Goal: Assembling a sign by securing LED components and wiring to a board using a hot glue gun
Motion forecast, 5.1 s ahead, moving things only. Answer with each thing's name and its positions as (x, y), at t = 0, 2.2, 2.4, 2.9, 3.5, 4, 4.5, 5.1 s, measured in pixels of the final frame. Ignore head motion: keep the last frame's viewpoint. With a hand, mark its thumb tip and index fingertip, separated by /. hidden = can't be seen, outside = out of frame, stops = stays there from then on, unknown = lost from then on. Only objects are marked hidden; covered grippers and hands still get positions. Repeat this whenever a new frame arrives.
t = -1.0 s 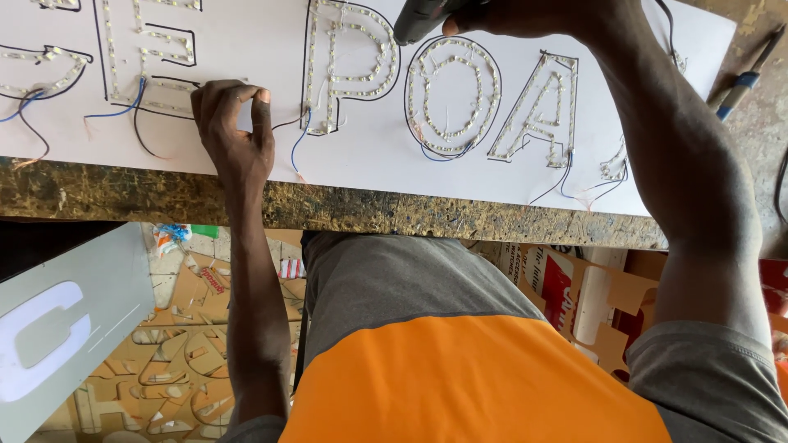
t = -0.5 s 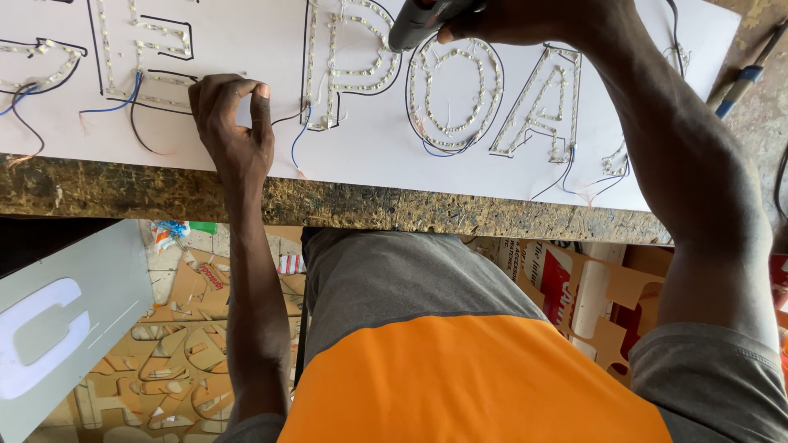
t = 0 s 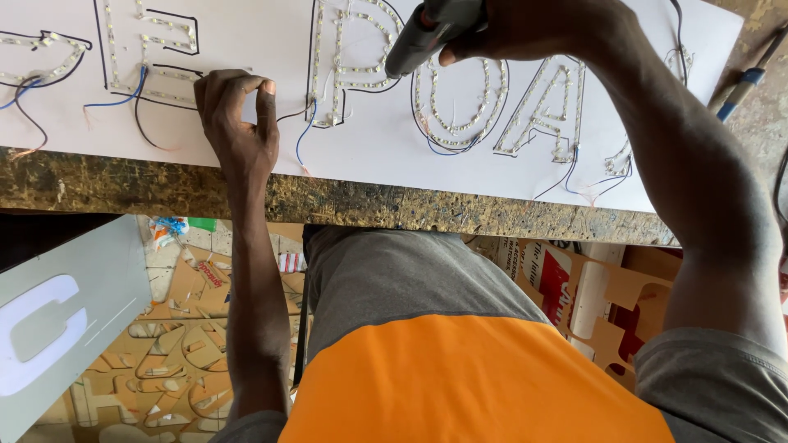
black hot glue gun: (441, 22) hidden outside outside outside outside outside (265, 27)
left hand: (266, 83)/(267, 87) (236, 99)/(235, 95) (231, 114)/(235, 110) (259, 151)/(272, 171) (193, 172)/(213, 171) (66, 145)/(89, 157) (71, 127)/(88, 137) (72, 123)/(88, 136)

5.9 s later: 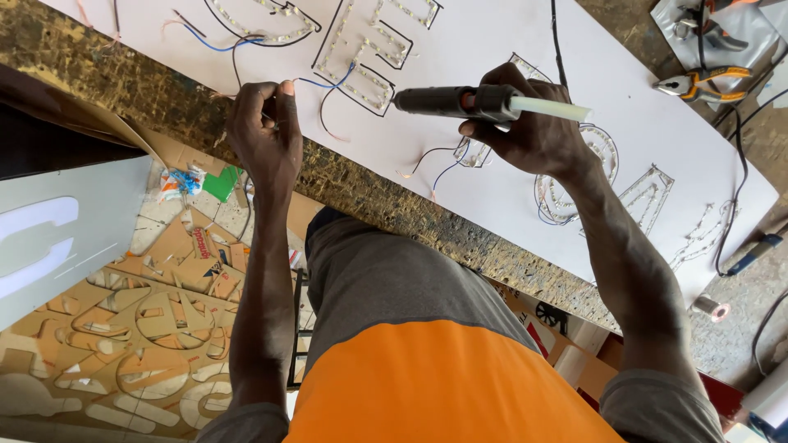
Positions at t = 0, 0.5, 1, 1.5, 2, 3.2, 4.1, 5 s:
black hot glue gun: (473, 102) (524, 25) (527, 27) (478, 9) (468, 16) (467, 38) outside outside
right hand: (461, 126)/(487, 95) (508, 50)/(528, 23) (511, 50)/(525, 20) (464, 34)/(480, 2) (456, 43)/(471, 12) (452, 64)/(484, 31) outside (466, 3)/outside

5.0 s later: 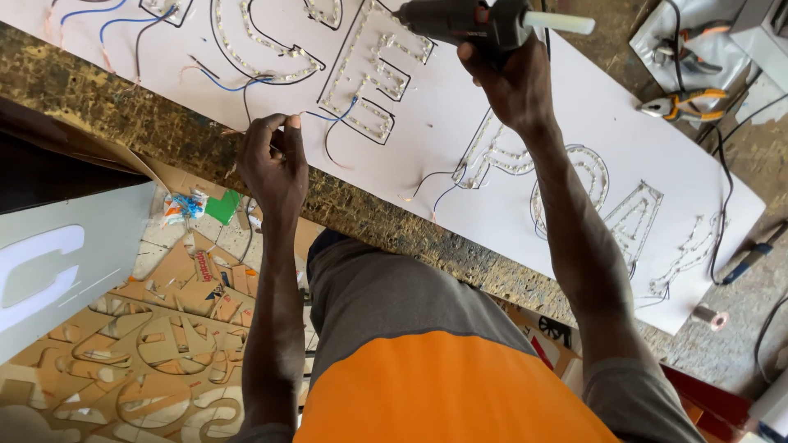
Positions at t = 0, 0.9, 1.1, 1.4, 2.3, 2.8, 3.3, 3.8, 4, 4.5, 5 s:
black hot glue gun: (478, 21) (436, 52) (430, 56) (438, 55) (404, 92) (398, 90) (414, 88) (495, 82) (484, 100) (447, 119) (457, 121)
left hand: (294, 120)/(295, 124) (278, 125)/(289, 128) (283, 123)/(290, 146) (287, 122)/(294, 140) (292, 122)/(290, 126) (293, 122)/(292, 125) (293, 123)/(294, 127) (273, 132)/(276, 133) (262, 141)/(269, 136) (299, 180)/(309, 196) (293, 181)/(310, 177)
right hand: (460, 44)/(475, 35) (428, 77)/(440, 52) (422, 80)/(440, 62) (427, 81)/(438, 48) (398, 116)/(415, 86) (394, 115)/(408, 84) (409, 113)/(433, 82) (482, 115)/(501, 81) (474, 131)/(481, 98) (442, 144)/(481, 143) (455, 152)/(457, 115)

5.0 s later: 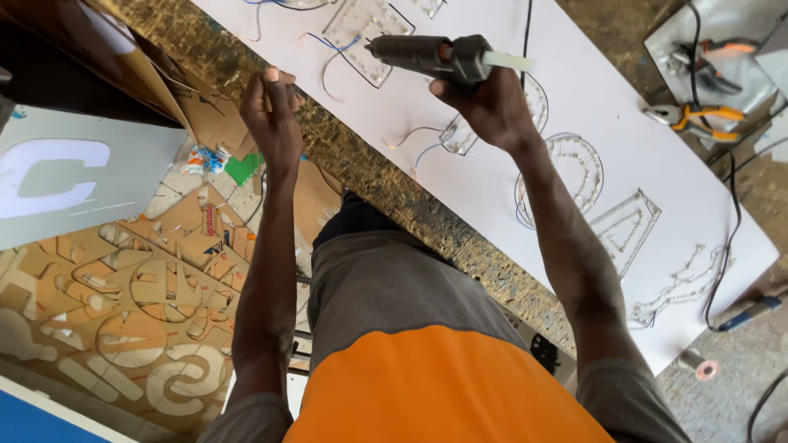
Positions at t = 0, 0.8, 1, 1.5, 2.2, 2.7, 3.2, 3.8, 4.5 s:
black hot glue gun: (443, 57) outside outside outside outside (380, 2) outside outside outside
left hand: (273, 74)/(295, 85) outside outside outside outside outside outside stops
right hand: (435, 85)/(446, 55) outside outside (349, 1)/outside (358, 22)/outside (363, 27)/(393, 0) outside outside outside

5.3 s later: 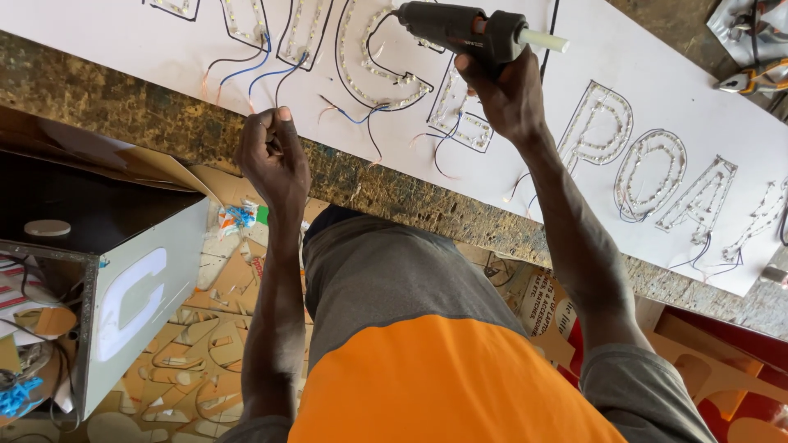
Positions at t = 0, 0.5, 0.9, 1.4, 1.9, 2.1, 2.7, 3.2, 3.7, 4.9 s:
black hot glue gun: (474, 31) (480, 26) (479, 27) (464, 46) (428, 26) (435, 32) outside (506, 5) (523, 54) (515, 67)
right hand: (460, 58)/(470, 34) (463, 53)/(466, 31) (466, 52)/(467, 31) (458, 72)/(451, 48) (423, 55)/(421, 24) (429, 59)/(429, 37) (485, 22)/(487, 5) (487, 28)/(492, 14) (509, 78)/(513, 62) (504, 90)/(506, 63)

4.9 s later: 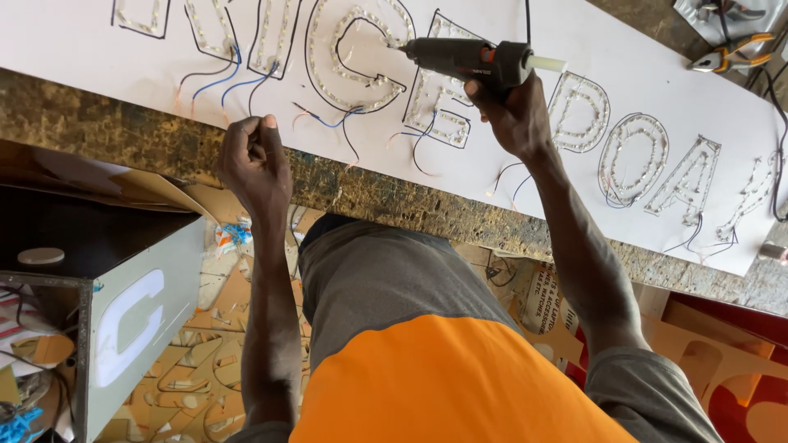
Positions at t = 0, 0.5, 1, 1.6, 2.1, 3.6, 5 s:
black hot glue gun: (480, 60) (491, 50) (494, 46) (483, 48) (400, 73) (462, 65) outside
left hand: (268, 120)/(272, 129) (267, 121)/(272, 131) (267, 120)/(270, 128) (267, 121)/(271, 131) (264, 122)/(269, 135) (230, 143)/(256, 149) (90, 70)/(125, 91)
right hand: (470, 84)/(473, 58) (481, 75)/(486, 64) (484, 66)/(485, 54) (470, 79)/(470, 56) (396, 98)/(400, 62) (466, 101)/(449, 73) outside

